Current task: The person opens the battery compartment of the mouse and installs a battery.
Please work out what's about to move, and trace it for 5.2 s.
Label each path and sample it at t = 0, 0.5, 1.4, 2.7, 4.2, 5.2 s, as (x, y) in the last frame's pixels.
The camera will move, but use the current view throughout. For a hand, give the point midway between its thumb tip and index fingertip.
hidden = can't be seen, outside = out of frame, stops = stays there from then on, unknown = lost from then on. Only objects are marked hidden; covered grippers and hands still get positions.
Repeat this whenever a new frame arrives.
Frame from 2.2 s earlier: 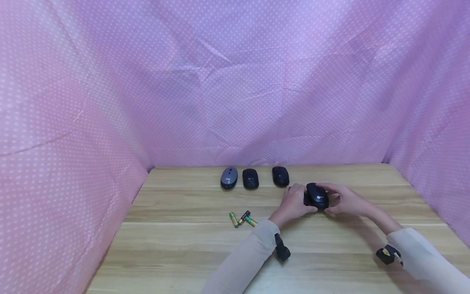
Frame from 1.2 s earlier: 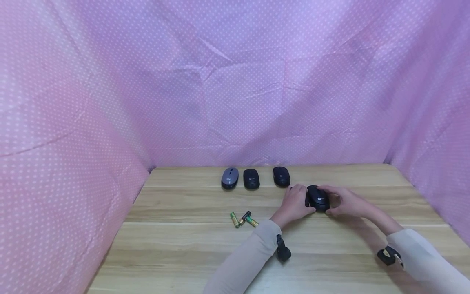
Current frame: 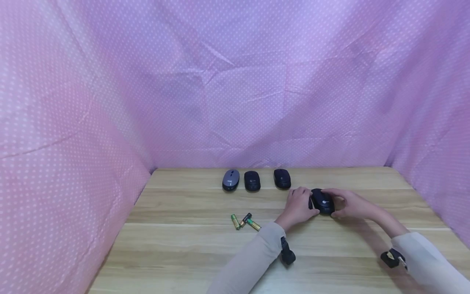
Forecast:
black wireless mouse with label underneath: (282, 179) (282, 179) (282, 179) (282, 180) (275, 168) (257, 174)
left hand: (316, 204) (311, 195) (274, 182) (279, 182) (273, 170) (256, 169)
right hand: (328, 206) (322, 193) (288, 177) (285, 181) (280, 169) (260, 168)

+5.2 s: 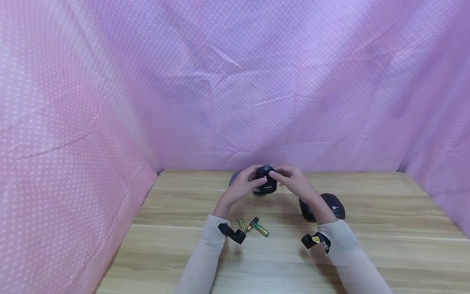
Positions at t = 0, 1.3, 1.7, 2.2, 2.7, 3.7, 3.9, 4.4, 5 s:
black wireless mouse with label underneath: (267, 180) (263, 181) (264, 181) (264, 180) (265, 180) (262, 186) (260, 186) (258, 187) (252, 180)
black battery cover: hidden (265, 170) (266, 170) (265, 169) (267, 168) (266, 173) (267, 173) (272, 168) (274, 184)
left hand: (266, 174) (261, 173) (261, 173) (261, 172) (262, 172) (260, 177) (261, 178) (259, 178) (249, 172)
right hand: (269, 173) (265, 174) (265, 173) (265, 172) (266, 171) (266, 176) (267, 176) (273, 170) (276, 185)

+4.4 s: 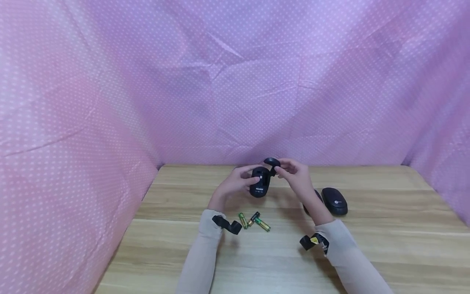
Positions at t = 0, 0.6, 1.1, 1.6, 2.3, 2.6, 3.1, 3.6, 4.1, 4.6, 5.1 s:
black wireless mouse with label underneath: (259, 182) (253, 175) stops
black battery cover: (273, 163) (275, 180) (275, 194) (276, 200) (276, 202) (277, 203) (277, 203) (276, 201) stops
left hand: (260, 173) (250, 167) (250, 169) stops
right hand: (275, 165) (277, 180) (276, 194) (276, 201) (277, 202) (278, 202) (278, 203) (277, 204) (275, 202) (265, 209) (260, 225)

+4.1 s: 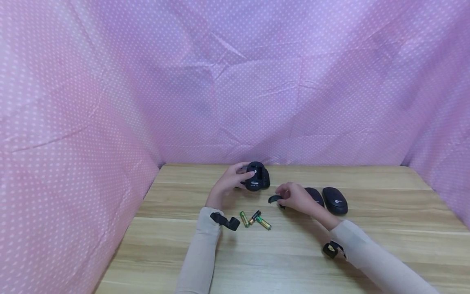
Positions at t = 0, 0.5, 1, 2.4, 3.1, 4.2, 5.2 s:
black wireless mouse with label underneath: (255, 176) (254, 176) (254, 176) (253, 175) (255, 174) (260, 177) (265, 181)
green and gold AA battery: (264, 223) (264, 223) (264, 223) (266, 222) (269, 198) (268, 171) (270, 174)
left hand: (252, 169) (252, 169) (252, 170) (251, 169) (253, 169) (256, 171) (263, 174)
right hand: (276, 200) (266, 207) (262, 222) (269, 226) (271, 200) (273, 167) (270, 169)

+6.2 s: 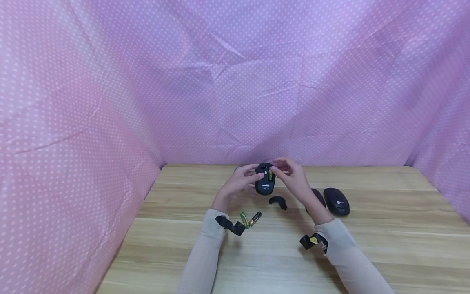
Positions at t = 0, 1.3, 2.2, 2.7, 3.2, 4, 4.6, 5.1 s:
right hand: (271, 165) (271, 168) (273, 170) (274, 172) (272, 174) (270, 176) (276, 190) (279, 204)

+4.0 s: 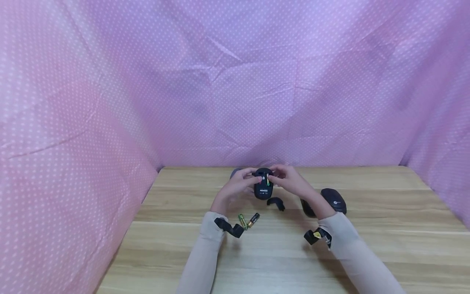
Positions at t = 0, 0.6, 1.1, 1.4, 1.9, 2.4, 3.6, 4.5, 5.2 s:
black battery cover: (277, 202) (277, 202) (275, 203) (275, 202) (273, 204) (273, 206) (278, 190) (273, 164) (271, 166)
right hand: (267, 176) (272, 190) (276, 204) (275, 206) (274, 208) (273, 210) (279, 191) (275, 167) (273, 170)

